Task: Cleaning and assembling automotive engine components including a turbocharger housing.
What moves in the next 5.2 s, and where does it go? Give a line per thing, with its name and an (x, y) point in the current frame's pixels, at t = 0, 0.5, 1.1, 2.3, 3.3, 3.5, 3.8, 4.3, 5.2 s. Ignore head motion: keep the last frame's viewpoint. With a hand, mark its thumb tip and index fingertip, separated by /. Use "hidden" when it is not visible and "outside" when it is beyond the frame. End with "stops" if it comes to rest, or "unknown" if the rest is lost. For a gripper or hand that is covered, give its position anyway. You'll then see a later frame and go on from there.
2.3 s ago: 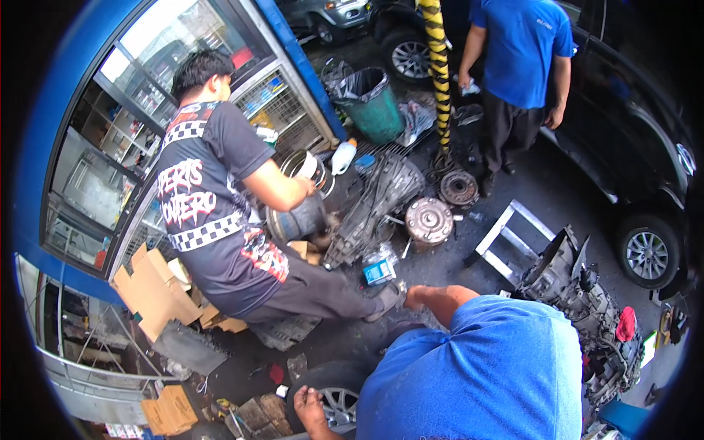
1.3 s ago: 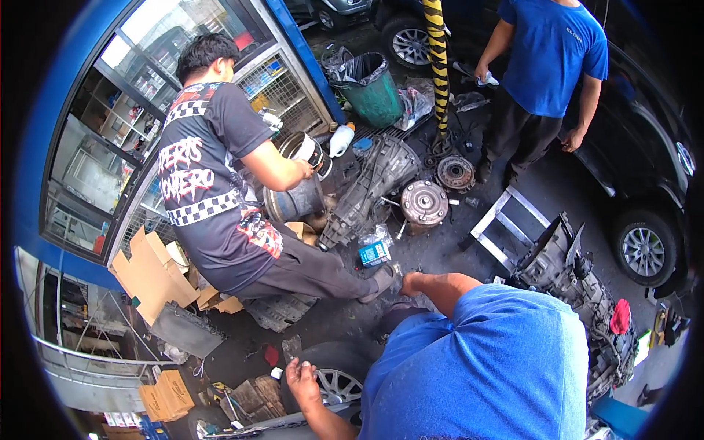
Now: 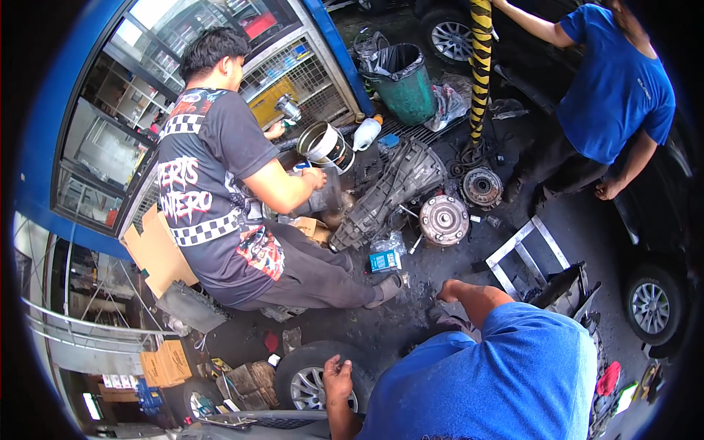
metal fuel filter assembly: (288, 108) (288, 108) (288, 108) (288, 108) (288, 108) (288, 108) (288, 108) (288, 108) (297, 346)
left hand: (348, 362)/(340, 356) (365, 357)/(356, 353) (365, 356)/(353, 352) (388, 386)/(384, 392) (377, 369)/(364, 368) (348, 372)/(340, 371) (340, 400)/(332, 399) (353, 383)/(342, 378) (279, 358)/(271, 354)
right hand: (451, 301)/(444, 300) (437, 296)/(443, 295) (432, 295)/(443, 292) (429, 287)/(433, 286) (414, 287)/(418, 286) (407, 293)/(409, 293) (409, 310)/(405, 308) (448, 324)/(443, 322) (372, 313)/(368, 296)

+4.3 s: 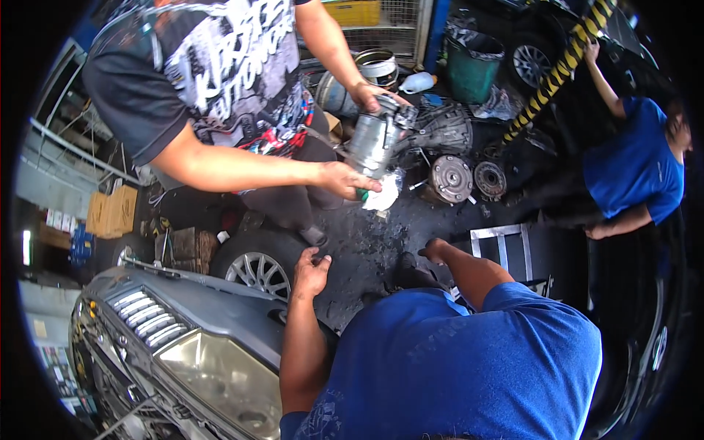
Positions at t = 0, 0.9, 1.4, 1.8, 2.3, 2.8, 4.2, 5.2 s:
metal fuel filter assembly: (378, 136) (369, 140) (383, 143) (383, 158) (369, 162) (363, 180) (385, 176) (380, 209)
green and white rag: (381, 194) (381, 194) (381, 194) (381, 194) (404, 160) (419, 140) (453, 102) (438, 151)
left hand: (329, 259)/(316, 251) (321, 150)/(304, 151) (323, 155)/(288, 146) (319, 169)/(289, 154) (294, 175)/(280, 156) (296, 199)/(282, 176) (321, 219)/(297, 189) (303, 242)/(281, 220)
right hand: (425, 257)/(420, 255) (393, 186)/(390, 175) (363, 167)/(351, 159) (363, 216)/(349, 204) (385, 159)/(375, 163) (382, 137)/(368, 140) (404, 116)/(402, 113) (378, 258)/(350, 174)

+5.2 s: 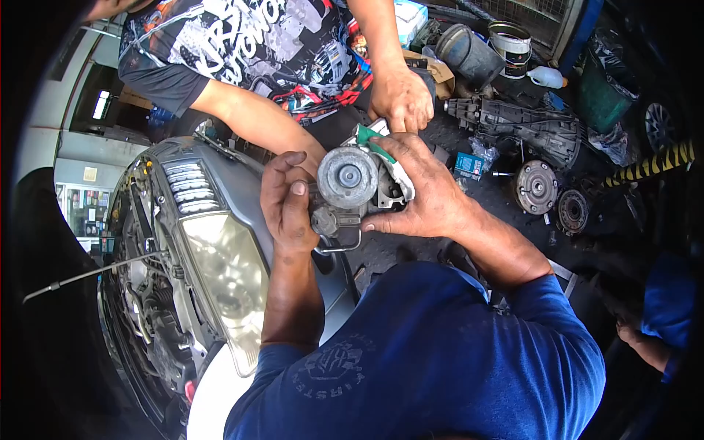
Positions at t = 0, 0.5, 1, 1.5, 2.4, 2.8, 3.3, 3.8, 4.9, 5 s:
metal fuel filter assembly: (347, 191) (325, 188) (324, 191) (315, 192) (301, 221) (303, 229) (318, 239) (315, 243) (303, 240) (300, 239)
green and white rag: (386, 165) (361, 203) (329, 221) (395, 148) (349, 193) (352, 206) (340, 221) (319, 230) (293, 233) (289, 231)
left hand: (299, 185)/(298, 156) (287, 180)/(291, 158) (282, 178)/(289, 160) (260, 186)/(289, 173) (219, 226)/(265, 210) (213, 236)/(264, 218) (223, 257)/(277, 225) (220, 257)/(272, 226) (215, 251)/(264, 225) (214, 251)/(263, 225)
right hand: (371, 229)/(377, 138) (414, 238)/(399, 179) (363, 237)/(366, 164) (359, 271)/(376, 174) (344, 261)/(371, 243) (312, 256)/(355, 258) (325, 261)/(365, 255) (342, 258)/(381, 246) (353, 252)/(389, 225) (354, 250)/(389, 223)

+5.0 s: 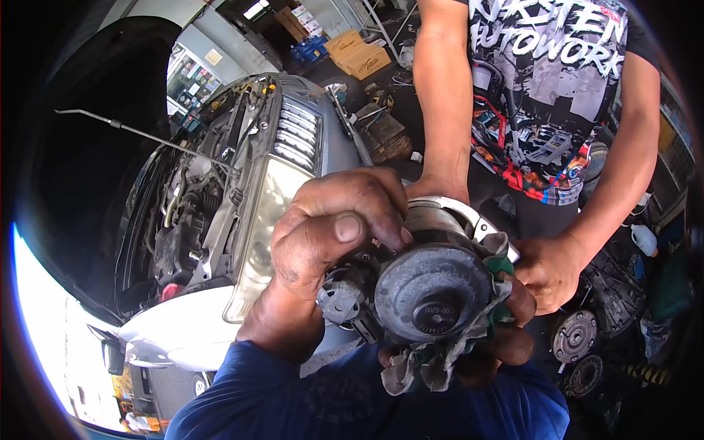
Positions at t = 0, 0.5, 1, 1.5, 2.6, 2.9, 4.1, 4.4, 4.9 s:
metal fuel filter assembly: (424, 291) (430, 281) (431, 262) (557, 216) (436, 164) (423, 159) (416, 202) (451, 208) (461, 221)
green and white rag: (477, 319) (485, 309) (486, 297) (601, 278) (511, 174) (485, 170) (481, 203) (538, 203) (522, 214)
left hand: (333, 247)/(395, 251) (345, 234)/(400, 238) (356, 205)/(407, 214) (521, 130)/(537, 155) (439, 237)/(399, 142) (415, 212)/(386, 134) (375, 235)/(399, 174) (404, 175)/(427, 168) (429, 203)/(460, 182)
right hand: (452, 327)/(500, 325) (465, 324)/(518, 316) (456, 319)/(514, 309) (541, 323)/(607, 249) (458, 260)/(516, 137) (463, 201)/(489, 141) (460, 235)/(481, 184) (537, 256)/(532, 188) (483, 260)/(519, 222)

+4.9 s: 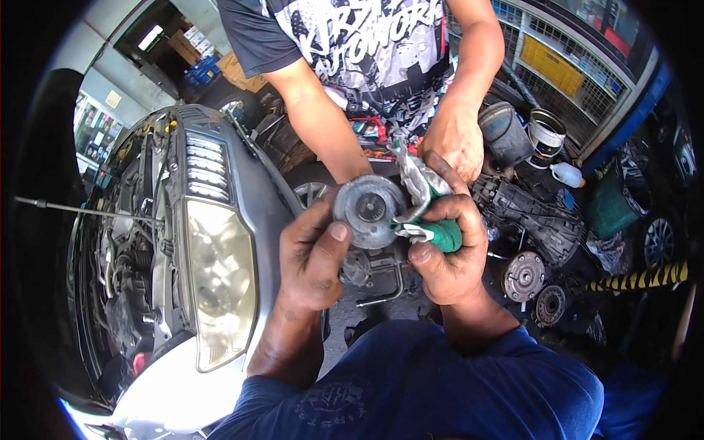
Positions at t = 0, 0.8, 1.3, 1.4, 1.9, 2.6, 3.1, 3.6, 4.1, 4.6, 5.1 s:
metal fuel filter assembly: (372, 225) (396, 265) (396, 259) (395, 256) (394, 242) (366, 194) (272, 249) (282, 258) (275, 242) (248, 267) (278, 261)
green and white rag: (425, 205) (448, 239) (436, 246) (429, 247) (412, 233) (391, 162) (293, 201) (275, 214) (278, 190) (218, 239) (253, 252)
left hand: (339, 220)/(363, 191) (424, 332)/(360, 233) (421, 338)/(354, 230) (415, 340)/(349, 229) (392, 327)/(331, 218) (391, 262)/(307, 175) (332, 250)/(256, 230) (338, 259)/(270, 233) (327, 250)/(264, 217) (282, 247)/(255, 242) (293, 253)/(322, 224)
right hand: (400, 252)/(424, 211) (411, 297)/(446, 261) (397, 295)/(436, 265) (388, 302)/(429, 270) (379, 292)/(415, 251) (351, 238)/(375, 199) (315, 235)/(308, 204) (298, 243)/(298, 211) (285, 213)/(297, 192) (229, 250)/(227, 231) (243, 255)/(246, 233)

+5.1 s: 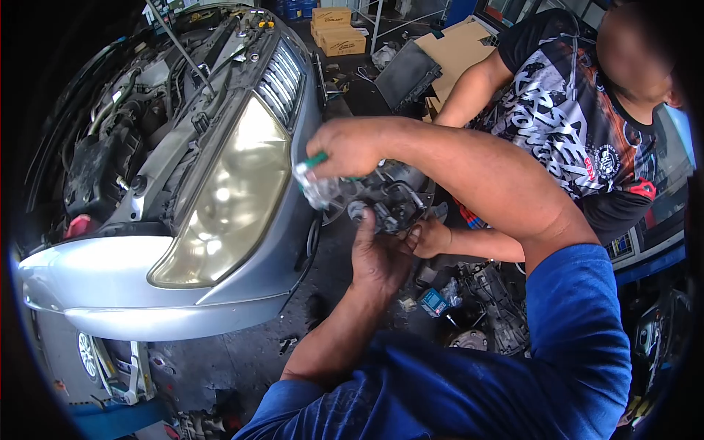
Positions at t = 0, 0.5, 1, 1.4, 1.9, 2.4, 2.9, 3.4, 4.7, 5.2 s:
metal fuel filter assembly: (387, 198) (418, 238) (528, 245) (593, 248) hidden hidden hidden hidden hidden hidden
green and white rag: (315, 181) (438, 160) (492, 211) (392, 226) (424, 159) (441, 117) (420, 99) (381, 79) (333, 53) (312, 71)
left hand: (360, 207)/(395, 198) (419, 257)/(424, 266) (431, 239)/(444, 274) (385, 191)/(436, 205) (378, 153)/(446, 185) (399, 100)/(442, 129) (403, 83)/(420, 89) (350, 57)/(382, 63) (320, 57)/(350, 54) (331, 93)/(329, 85)
right hand: (307, 177)/(315, 160) (451, 138)/(450, 148) (513, 213)/(504, 214) (372, 256)/(402, 218) (421, 154)/(430, 164) (433, 117)/(436, 120) (405, 108)/(420, 96) (367, 91)/(375, 75) (351, 50)/(354, 56) (318, 57)/(308, 73)

